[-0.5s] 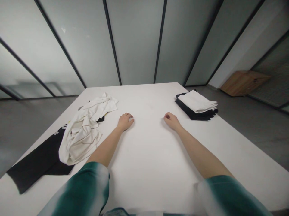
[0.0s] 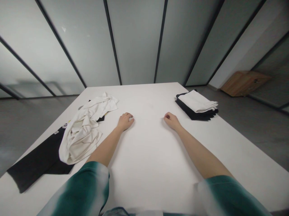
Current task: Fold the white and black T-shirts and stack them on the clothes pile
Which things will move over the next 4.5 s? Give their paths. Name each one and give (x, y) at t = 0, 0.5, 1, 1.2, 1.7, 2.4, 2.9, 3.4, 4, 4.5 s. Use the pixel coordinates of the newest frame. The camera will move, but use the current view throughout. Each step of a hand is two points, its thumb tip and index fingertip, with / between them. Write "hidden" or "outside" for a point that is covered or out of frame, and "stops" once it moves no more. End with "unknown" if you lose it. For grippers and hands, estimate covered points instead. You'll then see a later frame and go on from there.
large white T-shirt: (85, 127) (85, 127) (85, 127) (85, 127) (85, 127) (85, 127) (85, 127) (85, 124) (109, 125) (126, 121)
left hand: (133, 120)/(133, 118) (133, 119)/(133, 118) (133, 119)/(133, 118) (133, 119)/(133, 118) (133, 119)/(132, 118) (132, 118)/(133, 119) (132, 118)/(133, 118) (113, 115)/(112, 113) (151, 112)/(152, 107) (142, 126)/(140, 119)
right hand: (165, 119)/(165, 119) (165, 119)/(165, 119) (165, 119)/(165, 119) (165, 119)/(165, 119) (165, 119)/(165, 119) (164, 119)/(165, 119) (164, 119)/(164, 119) (164, 119)/(164, 119) (157, 121)/(158, 116) (166, 113)/(166, 114)

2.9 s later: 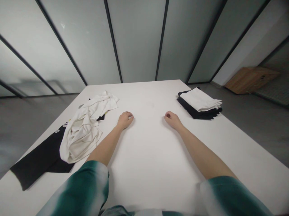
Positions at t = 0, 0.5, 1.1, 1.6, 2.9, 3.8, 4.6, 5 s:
large white T-shirt: (86, 125) (85, 123) (108, 124) (126, 120) (143, 129) (144, 122) (143, 119) (141, 119)
left hand: (132, 117)/(133, 116) (114, 113)/(113, 112) (152, 110)/(153, 106) (143, 125)/(141, 118) (132, 114)/(132, 116) (131, 96)/(128, 89) (132, 118)/(127, 111) (130, 118)/(126, 110)
right hand: (165, 118)/(166, 118) (165, 118)/(165, 118) (158, 120)/(159, 115) (168, 112)/(168, 112) (161, 115)/(160, 119) (158, 94)/(161, 84) (164, 110)/(163, 107) (148, 118)/(149, 116)

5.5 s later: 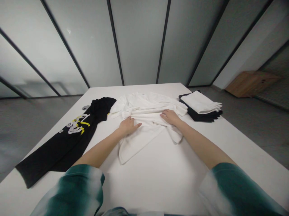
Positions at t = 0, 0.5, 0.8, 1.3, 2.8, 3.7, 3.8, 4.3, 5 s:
large white T-shirt: (147, 118) (146, 116) (146, 113) (147, 114) (147, 129) (145, 131) (144, 131) (149, 131) (150, 132)
left hand: (141, 124)/(133, 120) (126, 130)/(125, 117) (125, 120)/(124, 115) (130, 126)/(131, 128) (133, 124)/(130, 129) (135, 125)/(126, 119) (135, 120)/(125, 117) (134, 121)/(130, 114) (133, 121)/(128, 115)
right hand: (160, 115)/(161, 115) (164, 119)/(164, 113) (168, 113)/(169, 111) (163, 125)/(162, 124) (160, 120)/(160, 119) (151, 127)/(153, 118) (151, 127)/(153, 119) (175, 110)/(178, 109) (175, 107)/(177, 104)

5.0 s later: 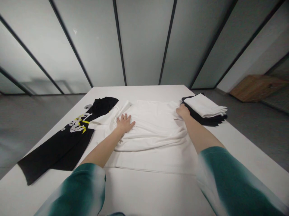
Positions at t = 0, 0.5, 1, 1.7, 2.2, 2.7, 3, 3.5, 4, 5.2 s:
left hand: (134, 122)/(130, 116) (139, 122)/(136, 114) unknown
right hand: (177, 109)/(180, 106) (190, 105)/(191, 99) (172, 101)/(170, 99) (159, 119)/(160, 113) (162, 118)/(162, 113) (162, 117)/(162, 114) (164, 116)/(164, 113) (176, 111)/(174, 107) (160, 108)/(165, 105) (161, 120)/(164, 114)

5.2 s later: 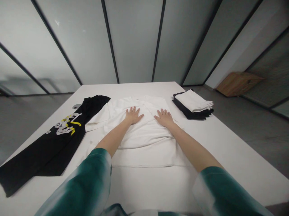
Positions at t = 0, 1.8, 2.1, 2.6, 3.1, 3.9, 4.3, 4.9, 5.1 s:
large white T-shirt: (142, 130) (137, 129) (136, 128) (138, 128) stops
left hand: (143, 115)/(139, 109) (88, 113)/(82, 110) (82, 106)/(84, 110) (112, 93)/(115, 95) (123, 118)/(121, 112) (119, 105)/(122, 100) (115, 99)/(113, 95) (122, 120)/(118, 114) (122, 118)/(119, 112)
right hand: (155, 117)/(157, 111) (155, 118)/(157, 113) (155, 118)/(157, 113) (155, 118)/(157, 113) (155, 118)/(157, 113) (154, 118)/(157, 113) (155, 119)/(157, 113) (161, 114)/(161, 112) (157, 117)/(160, 113)

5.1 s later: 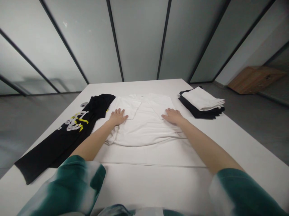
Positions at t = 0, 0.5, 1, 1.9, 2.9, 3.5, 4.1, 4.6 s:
large white T-shirt: (144, 125) (145, 121) (145, 121) (146, 121) (148, 128) (147, 103) (145, 116) (146, 115)
left hand: (127, 116)/(124, 110) (129, 108)/(125, 105) (136, 112)/(129, 106) (112, 131)/(107, 130) unknown
right hand: (162, 115)/(165, 112) (159, 106)/(161, 104) (154, 110)/(158, 105) (182, 127)/(187, 126) (224, 160)/(222, 157) (191, 76)/(182, 79) (182, 118)/(182, 118) (184, 116)/(185, 117)

